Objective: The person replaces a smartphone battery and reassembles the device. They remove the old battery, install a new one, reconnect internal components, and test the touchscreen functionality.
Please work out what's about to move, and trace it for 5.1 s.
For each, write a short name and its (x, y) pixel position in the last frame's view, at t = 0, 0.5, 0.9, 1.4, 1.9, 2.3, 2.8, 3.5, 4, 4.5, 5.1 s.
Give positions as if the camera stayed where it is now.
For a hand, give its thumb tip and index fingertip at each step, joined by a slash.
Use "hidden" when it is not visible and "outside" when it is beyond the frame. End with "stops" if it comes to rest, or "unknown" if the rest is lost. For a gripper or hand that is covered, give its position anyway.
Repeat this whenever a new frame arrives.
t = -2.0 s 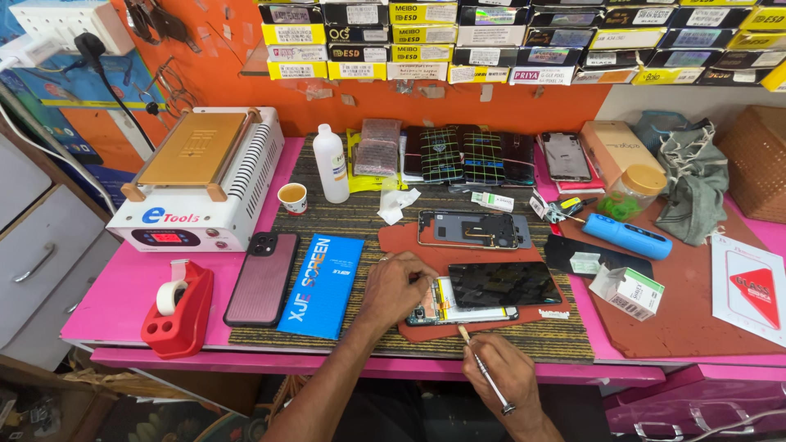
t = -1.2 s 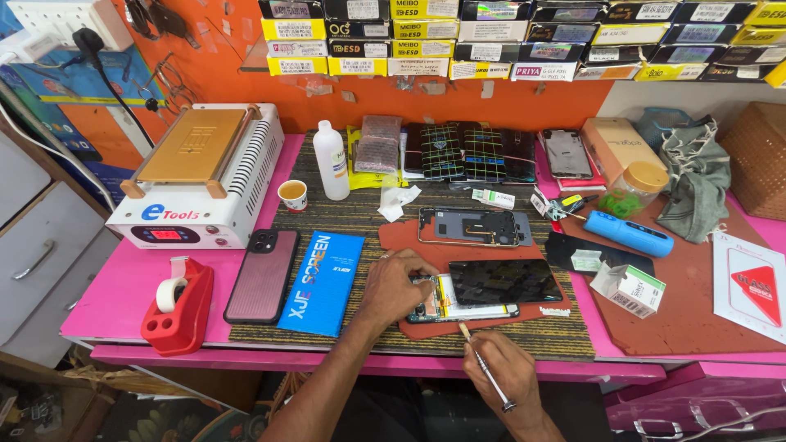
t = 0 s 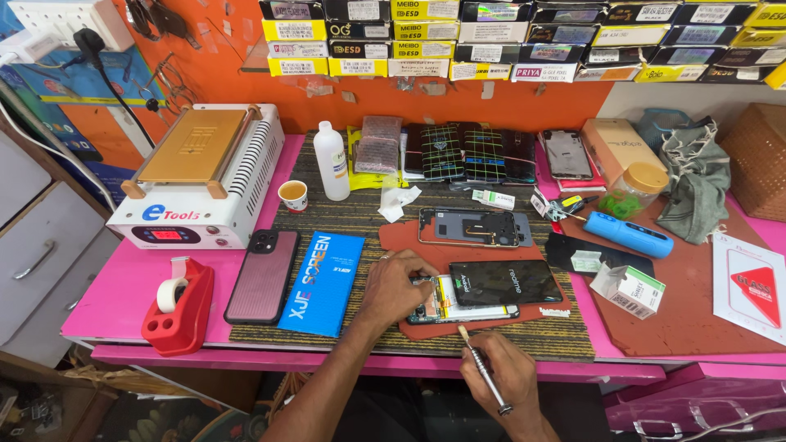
black phone display panel: (505, 282) (505, 282) (505, 282) (504, 282) (509, 283) (505, 282) (505, 283) (496, 272) stops
slim silver screwdriver: (484, 371) (486, 371) (484, 369) (485, 370) (484, 370) (486, 371) (501, 367) (580, 300) hidden hidden hidden
left hand: (428, 288)/(434, 277) (427, 287)/(434, 277) (459, 301)/(437, 247) (469, 319)/(463, 242) (470, 319)/(469, 249) (472, 317)/(464, 245) (475, 312)/(455, 245) (461, 277)/(453, 276) (454, 273)/(450, 275) stops
right hand: (467, 352)/(473, 344) (468, 354)/(474, 345) (467, 353)/(471, 344) (468, 352)/(473, 343) (468, 350)/(474, 341) (468, 350)/(474, 341) (481, 347)/(485, 337) (593, 294)/(582, 273) (509, 276)/(526, 258) (536, 267)/(541, 258) (517, 271)/(537, 269)

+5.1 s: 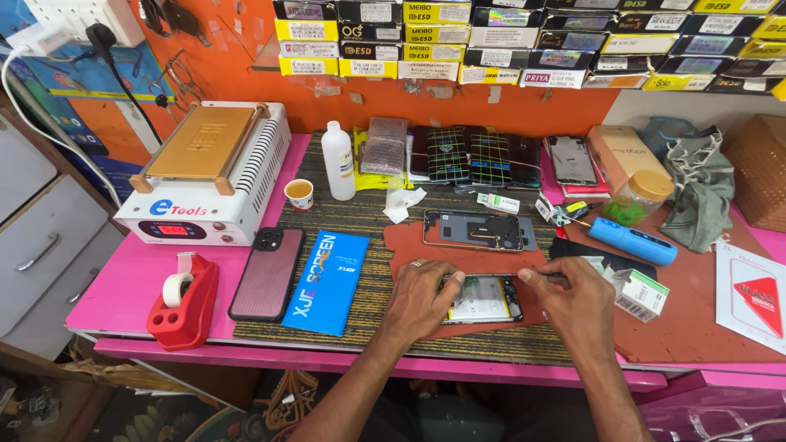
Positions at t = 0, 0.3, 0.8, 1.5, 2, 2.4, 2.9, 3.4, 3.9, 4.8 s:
left hand: (460, 274)/(454, 278) (459, 275)/(454, 277) (468, 283)/(458, 277) (460, 286)/(455, 275) (464, 288)/(453, 278) (480, 292)/(450, 281) (455, 294)/(451, 276) (455, 301)/(458, 289) (452, 290)/(452, 290) (451, 286)/(446, 288)
right hand: (523, 274)/(543, 273) (544, 273)/(546, 266) (528, 282)/(538, 273) (527, 285)/(539, 277) (526, 288)/(537, 280) (523, 291)/(534, 282) stops

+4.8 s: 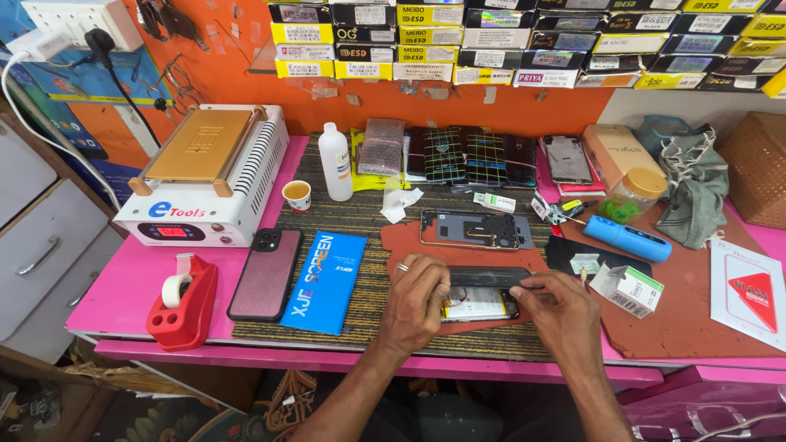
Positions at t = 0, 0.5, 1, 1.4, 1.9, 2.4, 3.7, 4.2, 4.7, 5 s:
left hand: (448, 283)/(443, 286) (458, 288)/(449, 283) (454, 289)/(455, 289) (450, 287)/(453, 290) (468, 294)/(450, 282) (464, 295)/(450, 281) (468, 299)/(455, 287) (467, 302)/(466, 289) (463, 306)/(467, 289) (464, 299)/(464, 287)

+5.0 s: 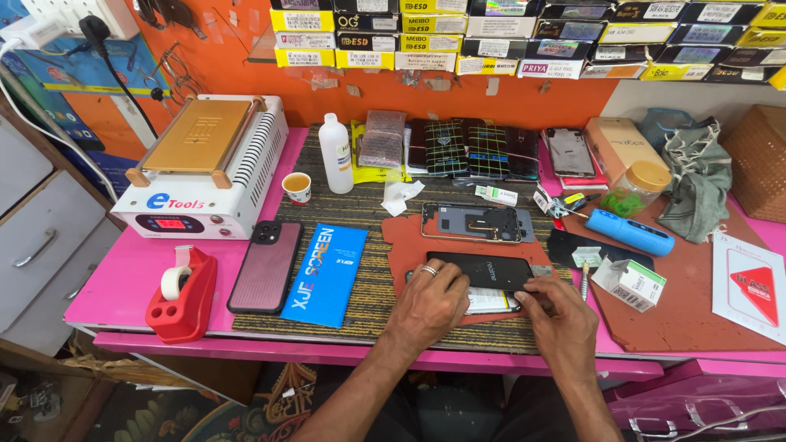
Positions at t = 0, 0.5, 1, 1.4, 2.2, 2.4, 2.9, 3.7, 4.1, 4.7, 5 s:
left hand: (464, 292)/(465, 280) (467, 296)/(470, 281) (469, 300)/(475, 284) (472, 305)/(478, 287) (466, 304)/(481, 299) (459, 287)/(462, 287) (476, 294)/(443, 235) (467, 308)/(455, 237) (467, 312)/(455, 236) (467, 314)/(457, 239) (470, 307)/(453, 236)
right hand: (520, 296)/(528, 286) (522, 295)/(530, 286) (524, 295)/(532, 285) (524, 294)/(532, 285) (524, 294)/(530, 284) (521, 295)/(528, 286) (520, 295)/(528, 286) (525, 297)/(536, 277) (527, 294)/(538, 274) (536, 291)/(537, 275) (552, 292)/(541, 274)

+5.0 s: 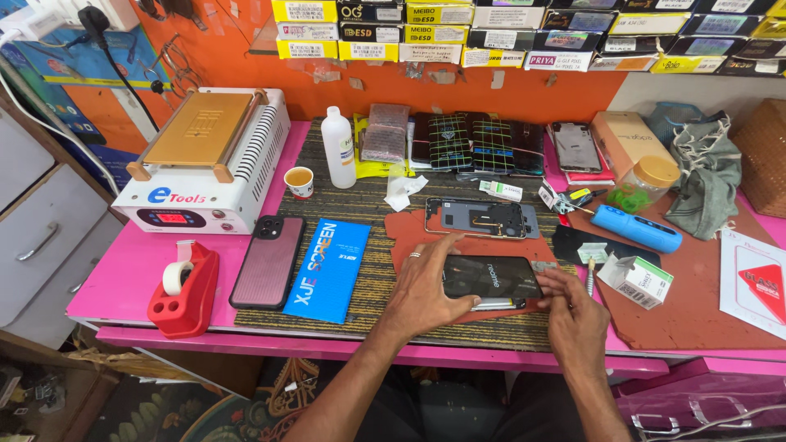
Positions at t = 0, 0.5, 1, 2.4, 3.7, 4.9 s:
left hand: (475, 305)/(458, 232) (472, 314)/(467, 244) stops

